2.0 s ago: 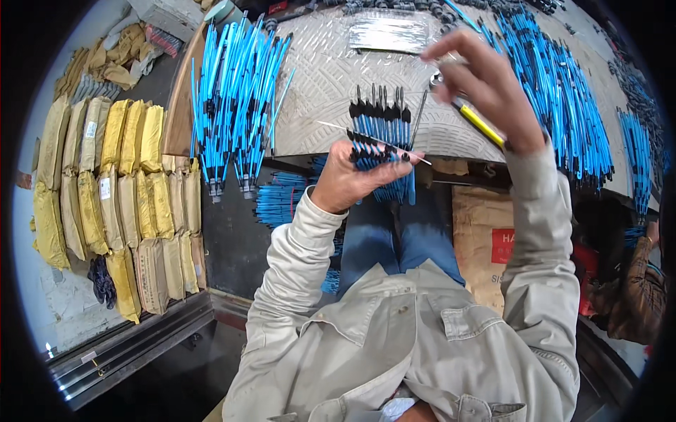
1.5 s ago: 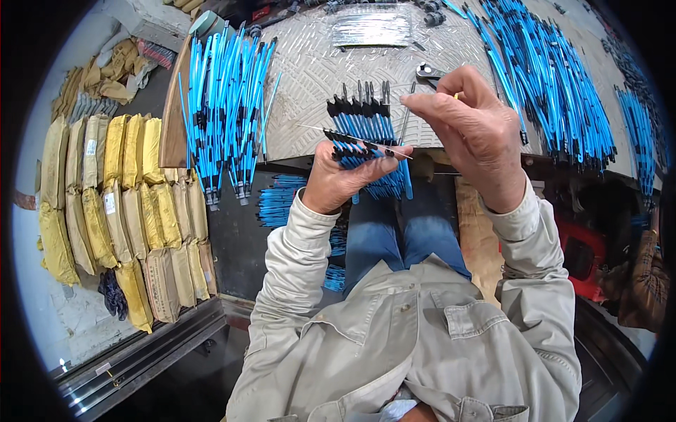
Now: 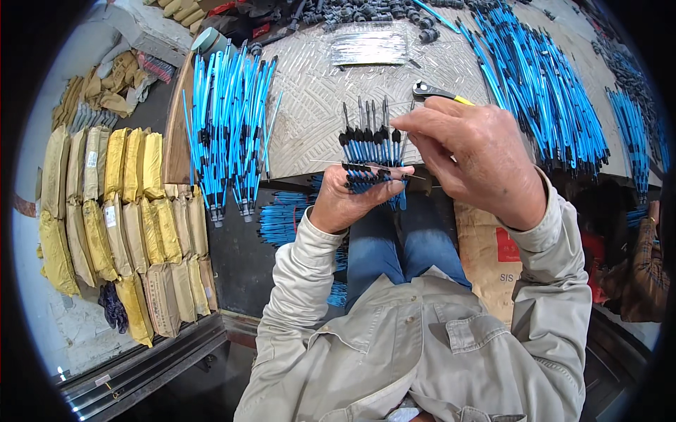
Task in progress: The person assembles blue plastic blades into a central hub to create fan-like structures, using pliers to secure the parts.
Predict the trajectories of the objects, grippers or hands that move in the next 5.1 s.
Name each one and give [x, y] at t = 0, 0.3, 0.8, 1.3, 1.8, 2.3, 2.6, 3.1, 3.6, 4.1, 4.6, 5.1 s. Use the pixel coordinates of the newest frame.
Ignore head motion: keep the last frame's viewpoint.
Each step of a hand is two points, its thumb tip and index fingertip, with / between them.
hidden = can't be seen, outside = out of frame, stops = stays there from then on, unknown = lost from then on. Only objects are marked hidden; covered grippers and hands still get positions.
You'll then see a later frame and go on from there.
thin metal wire: hidden hidden [394, 133] hidden hidden hidden [365, 137] [359, 135] [353, 134] [354, 141] [355, 148] [356, 155]
left hand: [400, 188]/[404, 176] [399, 188]/[403, 174] [399, 191]/[401, 177] [393, 187]/[394, 169] [391, 190]/[390, 165] [392, 190]/[391, 170] [392, 189]/[390, 171] [394, 195]/[396, 176] [392, 195]/[396, 177] [394, 198]/[398, 181] [396, 200]/[398, 183] [389, 205]/[394, 189]
right hand: [428, 132]/[408, 119] [417, 139]/[401, 123] [405, 139]/[382, 130] [396, 146]/[381, 137] [387, 145]/[374, 130] [392, 140]/[371, 129] [387, 143]/[374, 131] [377, 146]/[376, 132] [373, 141]/[358, 127] [369, 149]/[353, 137] [372, 153]/[362, 139] [363, 166]/[347, 151]

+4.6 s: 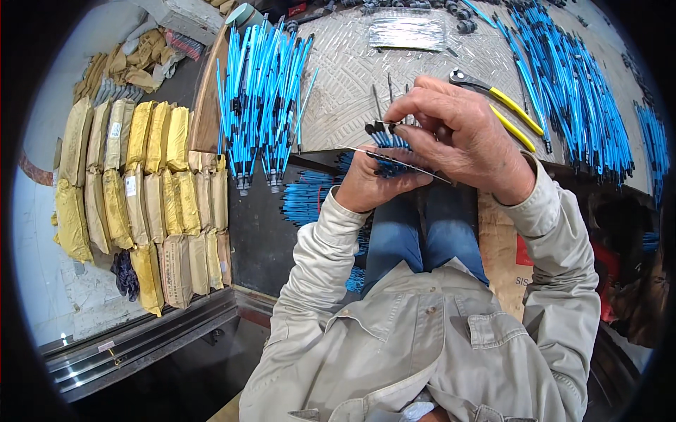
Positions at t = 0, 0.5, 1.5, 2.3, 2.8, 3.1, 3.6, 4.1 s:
thin metal wire: [395, 122] [394, 131] hidden hidden [396, 136] [411, 161] [421, 183] [410, 176]
left hand: [426, 182]/[430, 165] [420, 187]/[425, 170] [431, 175]/[439, 160] [427, 206]/[442, 191] [417, 196]/[431, 171] [416, 210]/[433, 186] [418, 216]/[433, 190] [378, 220]/[385, 170]
right hand: [408, 130]/[399, 115] [399, 141]/[383, 125] [466, 123]/[456, 97] [416, 148]/[401, 115] [433, 152]/[417, 105] [414, 160]/[394, 118] [408, 153]/[389, 122] [406, 137]/[388, 116]

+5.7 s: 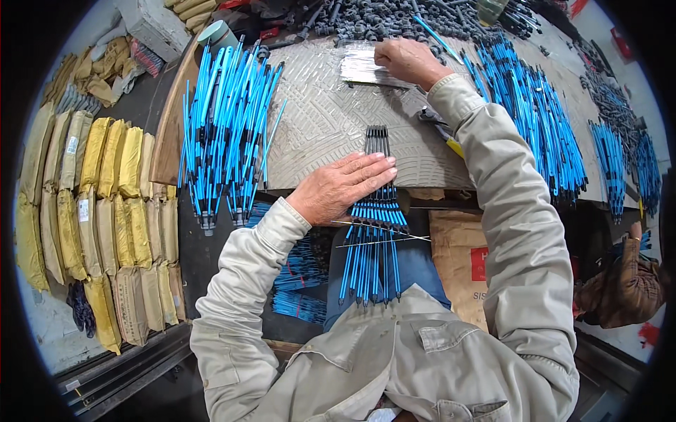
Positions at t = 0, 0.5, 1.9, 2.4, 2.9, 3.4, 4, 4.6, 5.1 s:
thin metal wire: hidden [411, 131] [387, 125] [392, 124] [382, 124] [377, 136] hidden hidden hidden
left hand: [355, 208]/[395, 170] [356, 202]/[395, 169] [363, 198]/[393, 168] [356, 208]/[396, 168] [358, 209]/[396, 167] [378, 222]/[404, 171] [389, 195]/[395, 152] [400, 203]/[393, 158] [397, 202]/[395, 166]
right hand: [384, 59]/[384, 59] [422, 136]/[421, 131] [403, 126]/[403, 120] [406, 124]/[410, 119] [398, 126]/[401, 119] [424, 150]/[422, 143] [382, 230]/[385, 208] [389, 196]/[399, 181] [390, 213]/[404, 152]

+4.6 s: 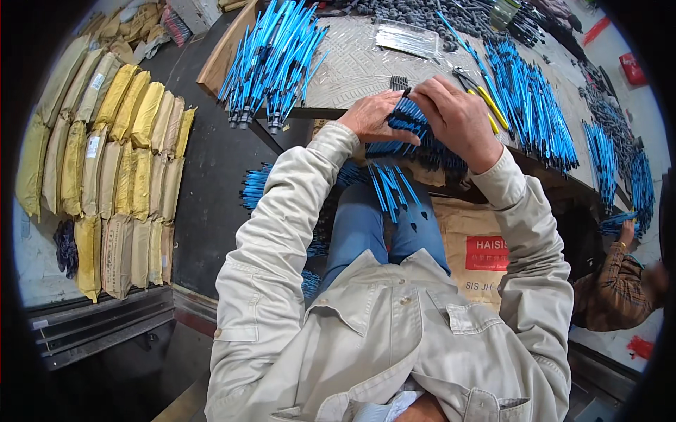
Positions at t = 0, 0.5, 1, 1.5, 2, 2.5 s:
thin metal wire: hidden hidden hidden [464, 165] [461, 177] [474, 178]
left hand: [412, 140]/[408, 105] [409, 138]/[409, 111] [450, 178]/[457, 143] [421, 192]/[426, 191] [447, 51]/[456, 38] [434, 148]/[434, 130]
right hand: [410, 104]/[418, 94] [407, 131]/[420, 90] [451, 131]/[445, 109] [445, 187]/[433, 184] [446, 193]/[433, 190] [451, 200]/[441, 194]

